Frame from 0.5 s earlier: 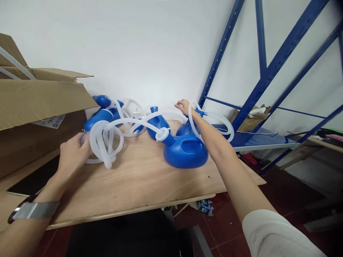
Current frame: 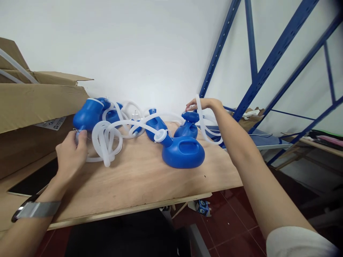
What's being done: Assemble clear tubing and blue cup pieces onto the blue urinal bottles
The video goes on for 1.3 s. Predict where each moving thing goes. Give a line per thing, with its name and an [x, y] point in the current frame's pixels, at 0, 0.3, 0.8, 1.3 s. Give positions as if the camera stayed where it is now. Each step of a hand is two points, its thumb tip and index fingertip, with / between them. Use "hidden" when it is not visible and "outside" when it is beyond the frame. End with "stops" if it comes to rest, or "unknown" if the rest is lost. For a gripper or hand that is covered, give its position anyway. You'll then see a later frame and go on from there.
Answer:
blue cup piece with white rim: [87, 116] [66, 103] [141, 139] [135, 137]
looped clear tubing: [206, 124] [211, 128] [214, 130] [214, 130]
left hand: [85, 133]/[82, 140] [77, 133]/[71, 127] [120, 151]/[117, 150] [119, 152]/[109, 157]
right hand: [188, 109]/[187, 110] [212, 110]/[209, 114] [187, 128]/[180, 119] [160, 140]/[156, 132]

